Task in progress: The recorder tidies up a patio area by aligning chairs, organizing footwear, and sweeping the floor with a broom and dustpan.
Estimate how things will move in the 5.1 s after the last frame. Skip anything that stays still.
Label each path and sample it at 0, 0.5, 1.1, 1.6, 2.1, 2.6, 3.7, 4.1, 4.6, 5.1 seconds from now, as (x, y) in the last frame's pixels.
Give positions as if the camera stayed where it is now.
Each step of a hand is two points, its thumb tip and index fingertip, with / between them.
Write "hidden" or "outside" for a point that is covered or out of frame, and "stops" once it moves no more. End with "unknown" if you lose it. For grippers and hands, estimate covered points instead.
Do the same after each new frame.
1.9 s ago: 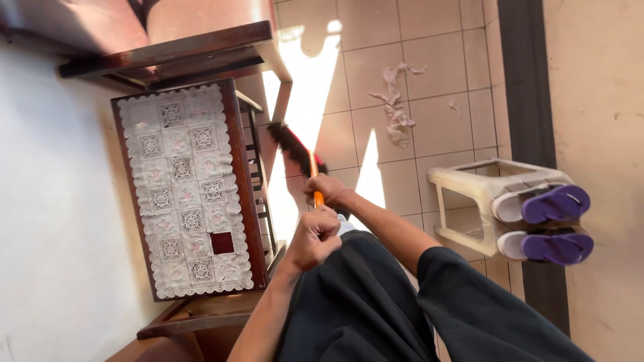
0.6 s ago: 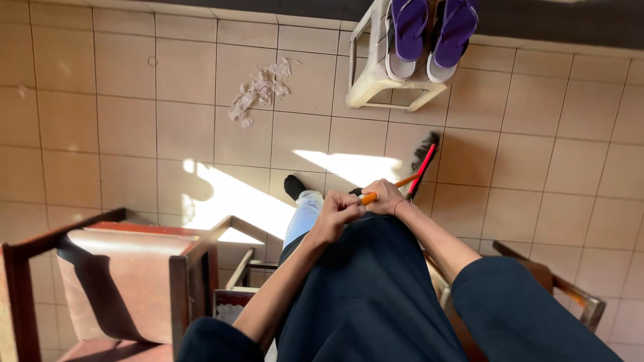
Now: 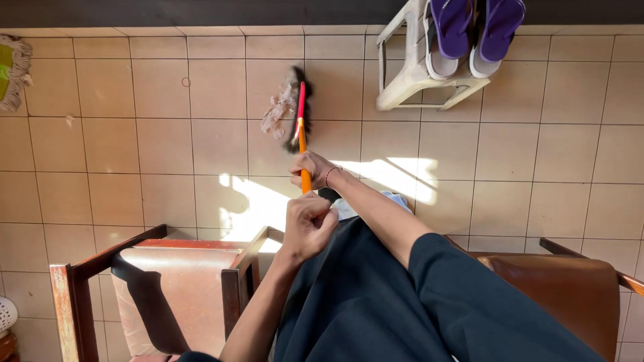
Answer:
broom with orange handle and black bristles: (302, 136) (344, 103) (251, 27) (213, 46) (133, 36) (144, 87) (110, 157) (87, 272) (100, 225) (48, 282)
pile of white tissue scraps: (280, 111) (254, 92) (254, 92) (249, 91) (154, 100) stops
left hand: (332, 211)/(312, 222) (301, 165)/(290, 174) (261, 79)/(246, 103) (239, 63)/(229, 82) (115, 80)/(119, 109) (203, 101)/(195, 119) (156, 188)/(165, 201) (44, 282)/(53, 304) (115, 226)/(119, 242) (43, 276)/(50, 294)
right hand: (294, 179)/(307, 173) (317, 144)/(324, 143) (272, 101)/(283, 95) (247, 106)/(253, 98) (190, 119)/(199, 109) (204, 128)/(212, 121) (198, 171)/(198, 167) (176, 255)/(173, 245) (173, 206)/(171, 201) (127, 257)/(126, 252)

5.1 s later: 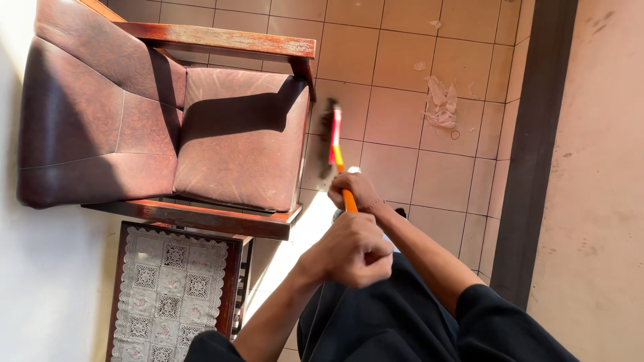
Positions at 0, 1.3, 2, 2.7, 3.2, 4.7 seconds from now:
broom with orange handle and black bristles: (337, 156) (478, 110) outside (567, 155) (594, 9) outside
pile of white tissue scraps: (441, 104) (441, 104) (441, 104) (441, 104) outside outside
left hand: (383, 259)/(362, 261) (550, 180)/(527, 175) outside (592, 136)/(565, 132) outside/(622, 7) outside
right hand: (334, 191)/(340, 192) (446, 164)/(457, 160) (540, 158)/(557, 168) (494, 155)/(497, 165) (510, 61)/(514, 67) (515, 1)/(530, 10)

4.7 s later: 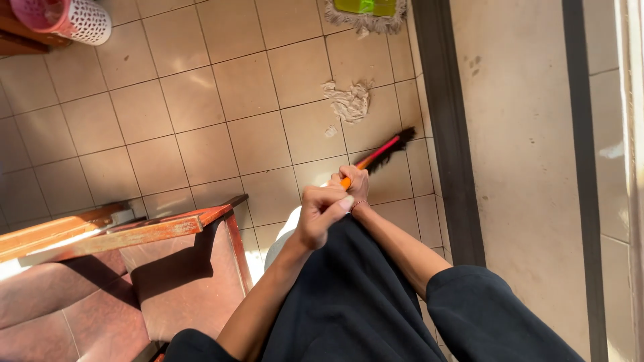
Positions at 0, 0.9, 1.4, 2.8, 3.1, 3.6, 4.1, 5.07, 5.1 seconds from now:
broom with orange handle and black bristles: (364, 164) (327, 130) (344, 58) outside (261, 15) outside outside outside outside
pile of white tissue scraps: (348, 102) (348, 102) outside outside stops
left hand: (343, 201)/(327, 212) (340, 177)/(312, 178) (308, 92)/(292, 107) (200, 29)/(177, 40) (192, 40)/(171, 47) outside outside outside outside
right hand: (332, 176)/(347, 182) (307, 163)/(318, 162) (325, 102)/(332, 103) (273, 74)/(276, 63) (266, 84)/(277, 80) (228, 18)/(243, 13) outside outside outside

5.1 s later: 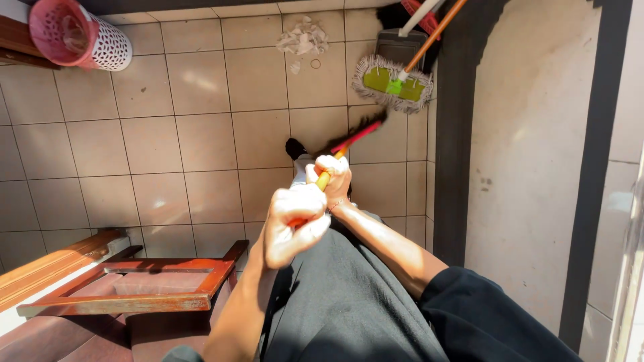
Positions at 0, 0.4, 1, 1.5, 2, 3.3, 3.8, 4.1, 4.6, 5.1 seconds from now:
broom with orange handle and black bristles: (343, 150) (291, 59) outside outside outside outside outside outside outside outside
gray dustpan with long white handle: (402, 47) (402, 47) (394, 44) (405, 52) (404, 58) (368, 56) (374, 58) (377, 51) (374, 50) (357, 53)
pile of white tissue scraps: (303, 38) (303, 38) (303, 38) (303, 38) (303, 38) (303, 38) (303, 38) (303, 38) (303, 38) outside
left hand: (323, 227)/(301, 225) (301, 128)/(287, 131) outside outside outside outside outside outside outside outside
right hand: (311, 168)/(323, 176) (272, 118)/(284, 107) outside outside (429, 15)/(435, 18) (373, 20)/(379, 23) (368, 10)/(367, 13) (371, 3)/(372, 6) outside/(368, 1) (363, 1)/(362, 4)

